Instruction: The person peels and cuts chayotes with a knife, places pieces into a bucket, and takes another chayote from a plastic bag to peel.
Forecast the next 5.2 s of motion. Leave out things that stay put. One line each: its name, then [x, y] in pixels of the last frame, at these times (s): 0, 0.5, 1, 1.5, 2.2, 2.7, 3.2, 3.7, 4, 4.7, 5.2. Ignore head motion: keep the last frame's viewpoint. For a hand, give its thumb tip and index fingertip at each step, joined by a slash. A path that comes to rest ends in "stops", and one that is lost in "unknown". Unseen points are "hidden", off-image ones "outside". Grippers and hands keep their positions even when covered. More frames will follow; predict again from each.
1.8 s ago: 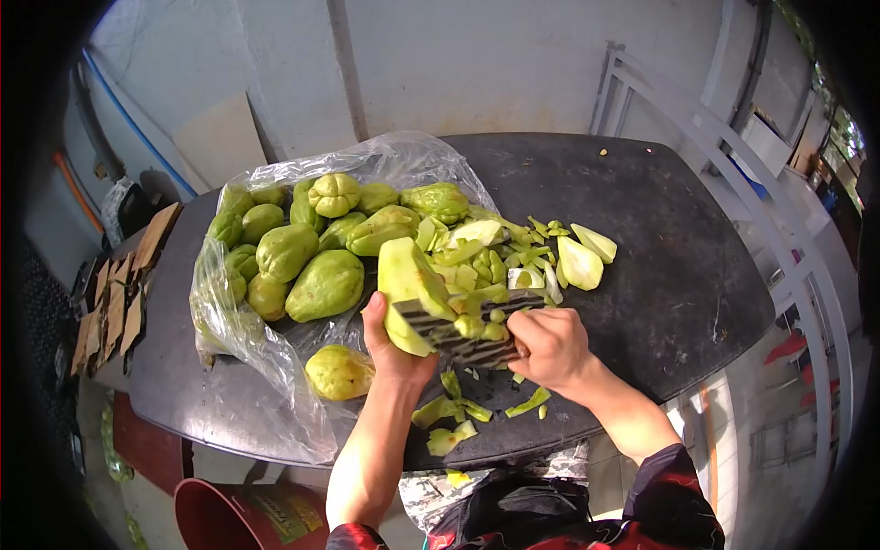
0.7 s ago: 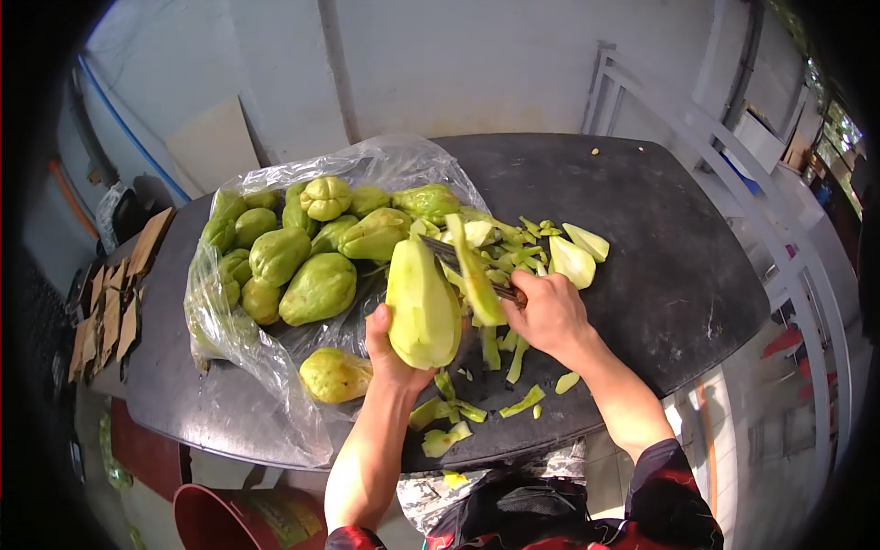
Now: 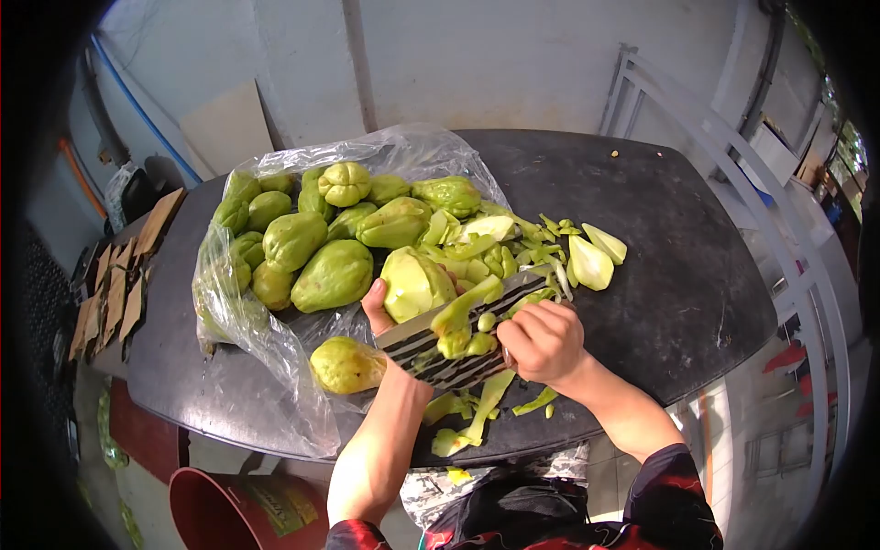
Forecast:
partly peeled chayote: [417, 289] [411, 290] [416, 289] [428, 282] [445, 304] [416, 286] [420, 288] [419, 285] [417, 291] [440, 299] [427, 289]
striped cleaver knife: [461, 338] [481, 302] [480, 316] [478, 333] [501, 282] [480, 313] [461, 339] [469, 332] [485, 304] [489, 277] [496, 250]
left hand: [367, 282]/[433, 265] [366, 285]/[417, 257] [377, 289]/[428, 257] [389, 306]/[442, 263] [409, 314]/[454, 255] [364, 281]/[412, 252] [375, 288]/[436, 261] [378, 290]/[428, 259] [375, 290]/[420, 252] [404, 305]/[446, 253] [380, 284]/[419, 249]
right hand: [509, 332]/[521, 338] [520, 318]/[535, 319] [519, 328]/[536, 325] [517, 341]/[541, 340] [520, 298]/[536, 297] [518, 324]/[535, 324] [513, 335]/[524, 341] [512, 340]/[531, 337] [520, 321]/[537, 320] [516, 296]/[532, 295] [531, 283]/[544, 282]

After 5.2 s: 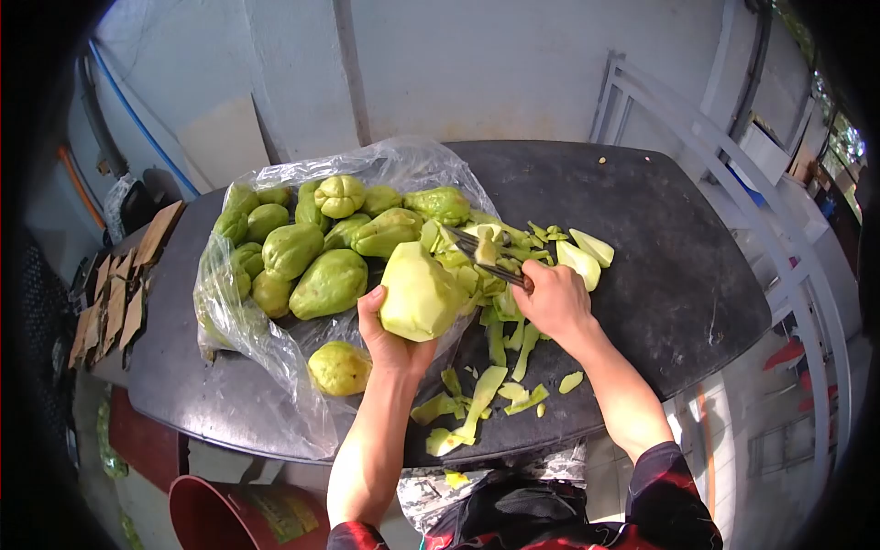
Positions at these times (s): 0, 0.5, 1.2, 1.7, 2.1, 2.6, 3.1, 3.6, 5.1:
partly peeled chayote: [418, 293] [419, 281] [414, 272] [412, 266] [420, 277] [421, 278] [430, 288] [413, 272] [420, 276]
striped cleaver knife: [484, 256] [464, 321] [471, 286] [462, 300] [484, 279] [467, 295] [481, 273] [492, 264] [496, 273]
left hand: [374, 288]/[410, 255] [380, 270]/[419, 255] [381, 267]/[419, 247] [380, 268]/[425, 248] [394, 278]/[427, 247] [399, 288]/[429, 242] [404, 290]/[437, 243] [377, 261]/[415, 247] [394, 265]/[420, 251]
right hand: [518, 286]/[531, 284] [508, 321]/[522, 322] [509, 289]/[524, 293] [511, 303]/[523, 304] [510, 288]/[536, 290] [502, 300]/[518, 300] [505, 289]/[528, 288] [515, 279]/[533, 279] [522, 281]/[536, 288]

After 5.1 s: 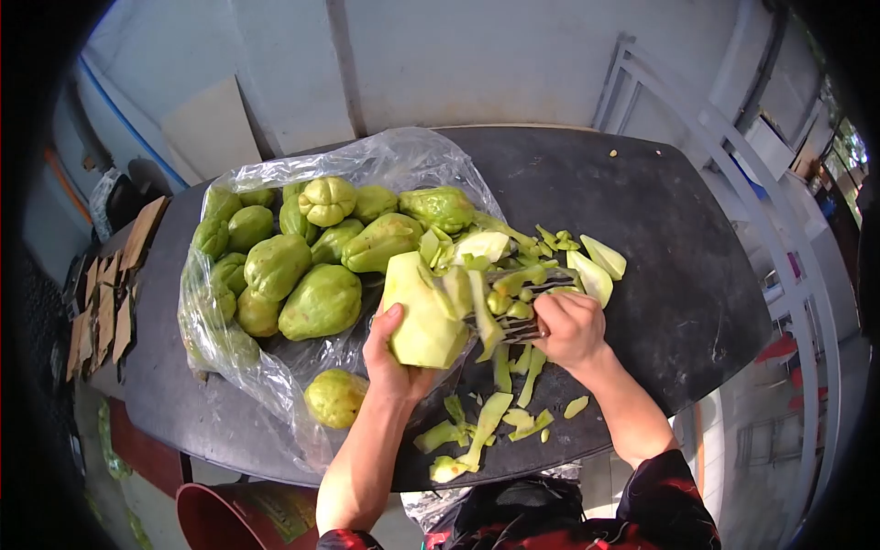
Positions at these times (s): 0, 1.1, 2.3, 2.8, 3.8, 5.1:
partly peeled chayote: [422, 312] [426, 302] [433, 314] [441, 312] [431, 304] [444, 329]
striped cleaver knife: [506, 302] [475, 343] [478, 333] [467, 374] [473, 350] [512, 268]
left hand: [392, 305]/[421, 278] [412, 323]/[425, 272] [417, 324]/[430, 277] [427, 325]/[434, 273] [404, 316]/[421, 272] [411, 322]/[449, 281]
right hand: [534, 312]/[549, 322] [519, 340]/[532, 346] [517, 335]/[534, 337] [510, 368]/[532, 368] [510, 347]/[532, 349] [538, 289]/[543, 290]

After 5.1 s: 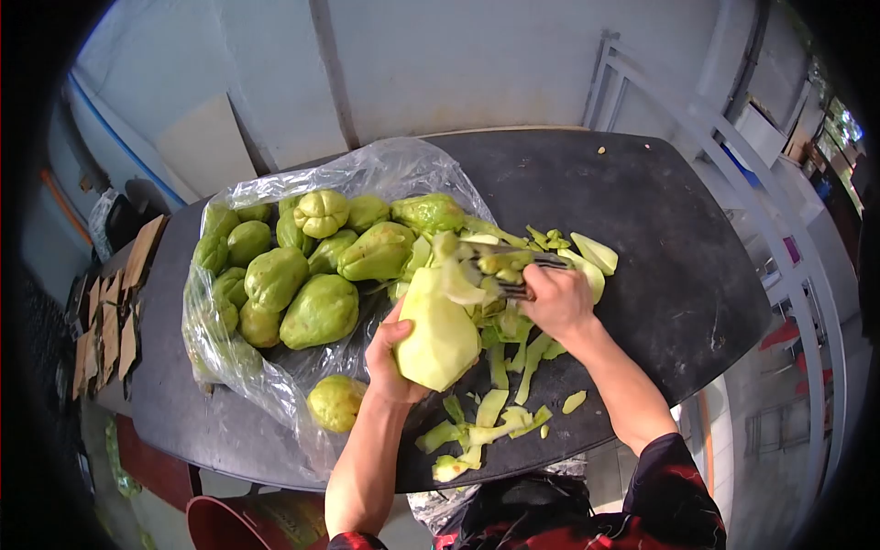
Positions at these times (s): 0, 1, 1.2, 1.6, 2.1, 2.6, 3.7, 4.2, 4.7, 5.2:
partly peeled chayote: [436, 330] [405, 310] [411, 310] [398, 315] [408, 322] [428, 337] [406, 322] [408, 319] [402, 310] [408, 312]
striped cleaver knife: [502, 268] [454, 355] [447, 364] [466, 328] [464, 341] [472, 314] [520, 225] [426, 383] [443, 349] [448, 348]
left hand: [404, 324]/[439, 284] [362, 304]/[409, 285] [375, 311]/[422, 295] [361, 312]/[393, 283] [383, 321]/[410, 278] [405, 336]/[422, 272] [366, 297]/[411, 285] [367, 304]/[419, 294] [364, 306]/[406, 281] [376, 310]/[417, 289]
right hand: [528, 287]/[533, 289] [498, 345]/[511, 350] [488, 354]/[502, 360] [511, 331]/[522, 334] [503, 344]/[527, 342] [497, 325]/[526, 323] [530, 272]/[544, 284] [480, 374]/[492, 370] [483, 343]/[506, 344] [486, 356]/[511, 350]

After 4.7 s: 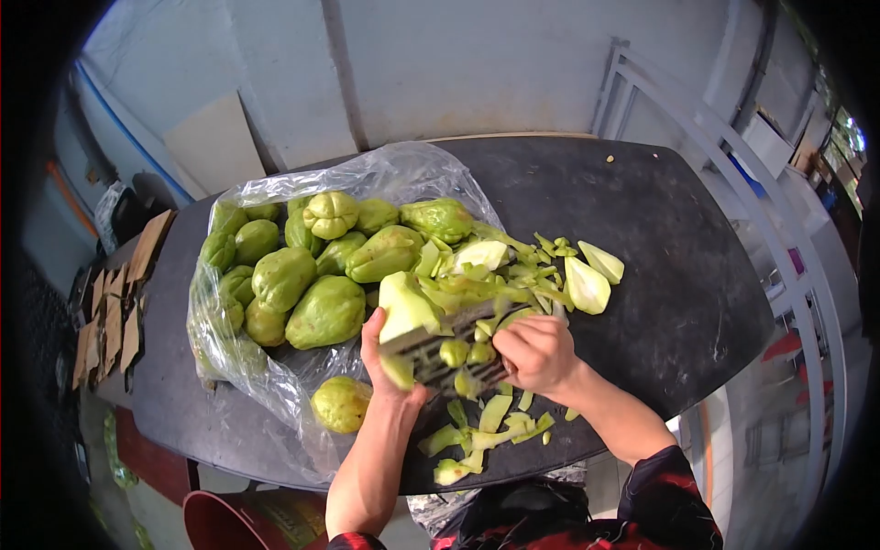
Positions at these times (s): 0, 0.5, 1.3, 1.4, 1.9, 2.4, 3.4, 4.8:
partly peeled chayote: [410, 313] [416, 316] [429, 324] [434, 348] [409, 324] [401, 321] [402, 324] [420, 336]
striped cleaver knife: [450, 353] [454, 353] [450, 375] [460, 336] [489, 273] [464, 341] [466, 339] [477, 312]
left hand: [373, 309]/[414, 285] [384, 313]/[425, 293] [396, 326]/[438, 305] [391, 332]/[433, 306] [363, 302]/[410, 283] [367, 301]/[404, 287] [366, 311]/[402, 285] [380, 318]/[420, 285]
right hand: [489, 349]/[512, 351] [492, 361]/[517, 356] [495, 372]/[517, 367] [494, 345]/[516, 344] [516, 301]/[530, 300] [512, 344]/[523, 344] [500, 346]/[523, 345] [510, 327]/[527, 326]

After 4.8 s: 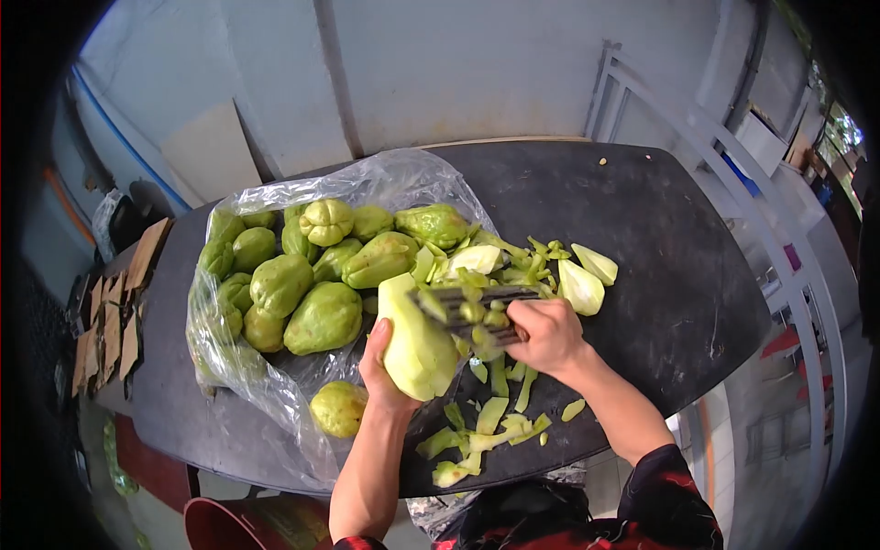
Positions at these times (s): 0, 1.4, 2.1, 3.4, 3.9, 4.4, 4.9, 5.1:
partly peeled chayote: [415, 340] [433, 351] [395, 321] [416, 337] [432, 348] [435, 351] [431, 349] [430, 345]
striped cleaver knife: [472, 315] [484, 284] [445, 361] [465, 316] [467, 292] [474, 287] [468, 293] [475, 277]
left hand: [376, 323]/[415, 289] [402, 336]/[436, 299] [352, 315]/[398, 293] [372, 345]/[429, 294] [384, 363]/[450, 317] [393, 362]/[457, 318] [386, 356]/[451, 315] [388, 356]/[453, 315]
right hand: [504, 329]/[521, 328] [508, 303]/[523, 304] [492, 352]/[507, 354] [491, 332]/[512, 332] [496, 315]/[515, 316] [505, 311]/[523, 312] [501, 319]/[515, 316] [509, 303]/[523, 301]

